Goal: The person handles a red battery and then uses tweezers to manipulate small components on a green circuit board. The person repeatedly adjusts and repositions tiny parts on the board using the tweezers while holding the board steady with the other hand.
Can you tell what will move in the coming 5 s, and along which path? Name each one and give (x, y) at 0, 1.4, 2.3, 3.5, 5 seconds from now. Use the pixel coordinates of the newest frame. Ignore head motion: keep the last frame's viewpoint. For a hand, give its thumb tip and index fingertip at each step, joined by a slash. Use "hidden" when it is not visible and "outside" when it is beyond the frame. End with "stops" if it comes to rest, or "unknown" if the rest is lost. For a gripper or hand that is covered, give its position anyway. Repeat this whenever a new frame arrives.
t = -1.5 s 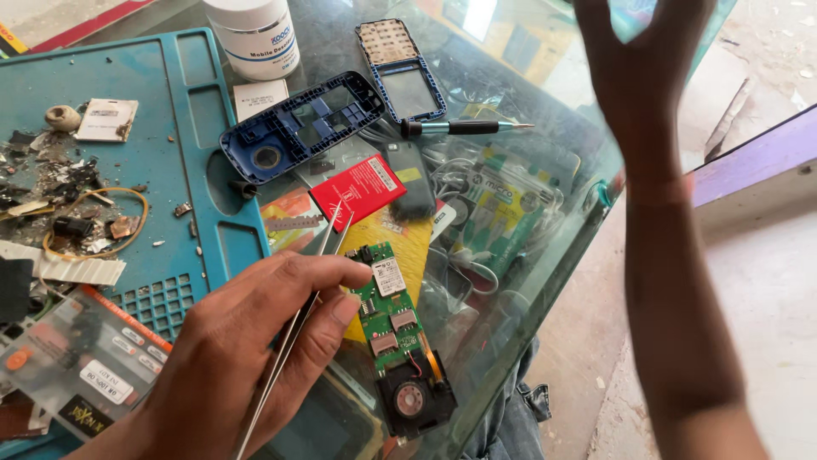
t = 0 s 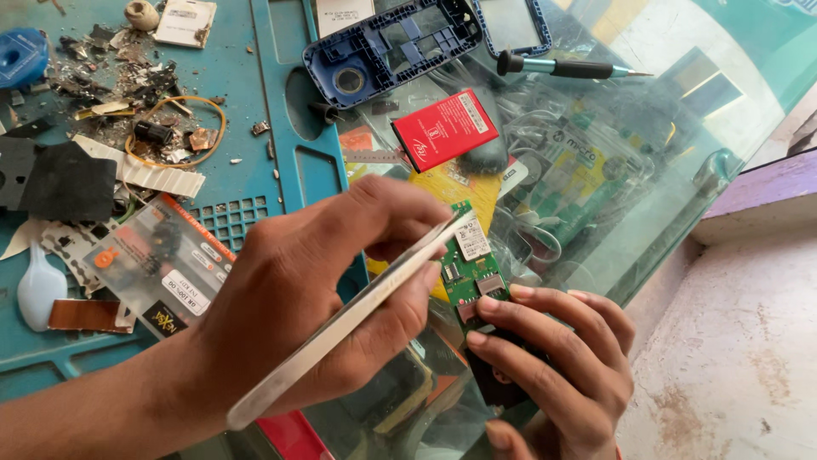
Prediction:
metal tweezers: (351, 317) (326, 320) (322, 314) (323, 319) (311, 311)
left hand: (424, 271)/(435, 230) (400, 264)/(386, 261) (402, 261)/(389, 253) (406, 267)/(394, 260) (396, 261)/(383, 254)
right hand: (488, 418)/(483, 327) (451, 397)/(460, 305) (451, 396)/(460, 306) stops

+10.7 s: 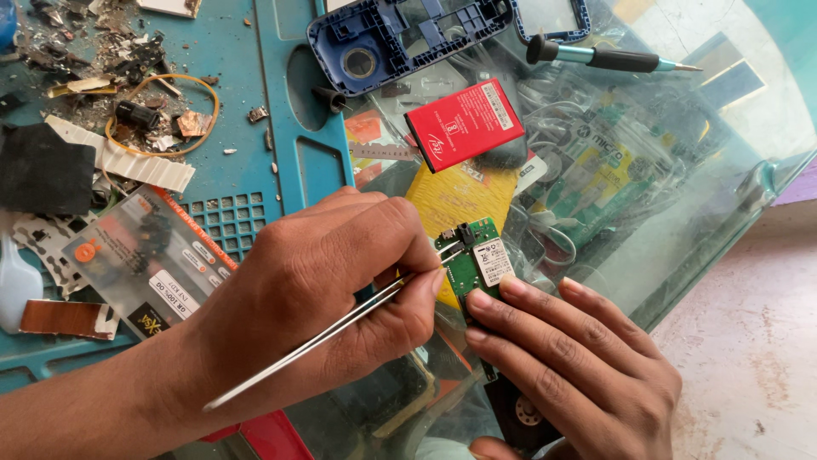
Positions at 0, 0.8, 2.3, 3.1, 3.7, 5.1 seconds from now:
metal tweezers: (333, 330) (329, 340) (316, 292) (326, 328) (336, 332) (375, 345)
green phone circuit board: (494, 317) (493, 317) (519, 293) (537, 230) (530, 229) (501, 293)
left hand: (427, 283)/(412, 273) (419, 280)/(405, 280) (425, 251)/(398, 241) (410, 270)/(391, 260) (415, 278)/(400, 258) (398, 310)/(407, 276)

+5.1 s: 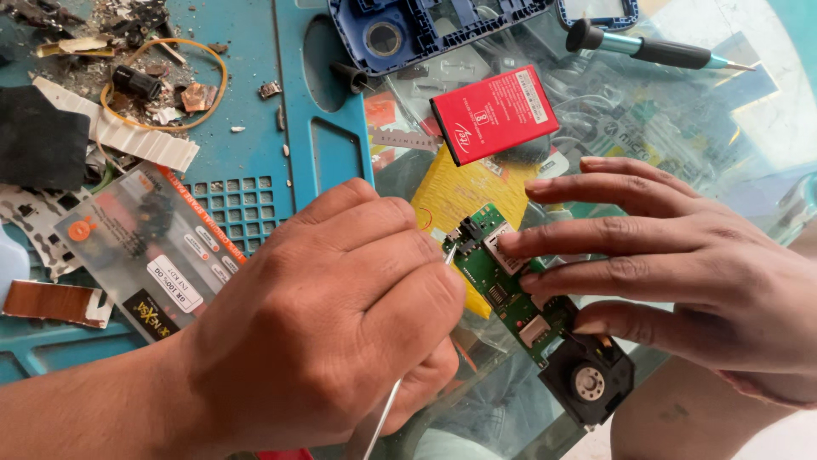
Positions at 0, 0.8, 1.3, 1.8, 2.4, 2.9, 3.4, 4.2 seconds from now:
metal tweezers: (403, 364) (415, 361) (414, 353) (380, 351) (383, 348) (386, 350) (386, 353) (364, 361)
green phone circuit board: (527, 307) (516, 338) (514, 336) (512, 339) (516, 335) (519, 334) stops
left hand: (425, 324)/(445, 292) (444, 362)/(455, 302) (440, 356)/(458, 302) (429, 324)/(425, 302) (438, 319)/(434, 294) (441, 318)/(439, 294) (435, 318)/(434, 296) (430, 306)/(428, 286)
right hand: (593, 333)/(534, 285) (589, 360)/(524, 299) (577, 355)/(521, 296) (576, 355)/(522, 302) (562, 370)/(511, 304) (563, 376)/(515, 304) (564, 374)/(517, 305) (568, 364)/(523, 305)

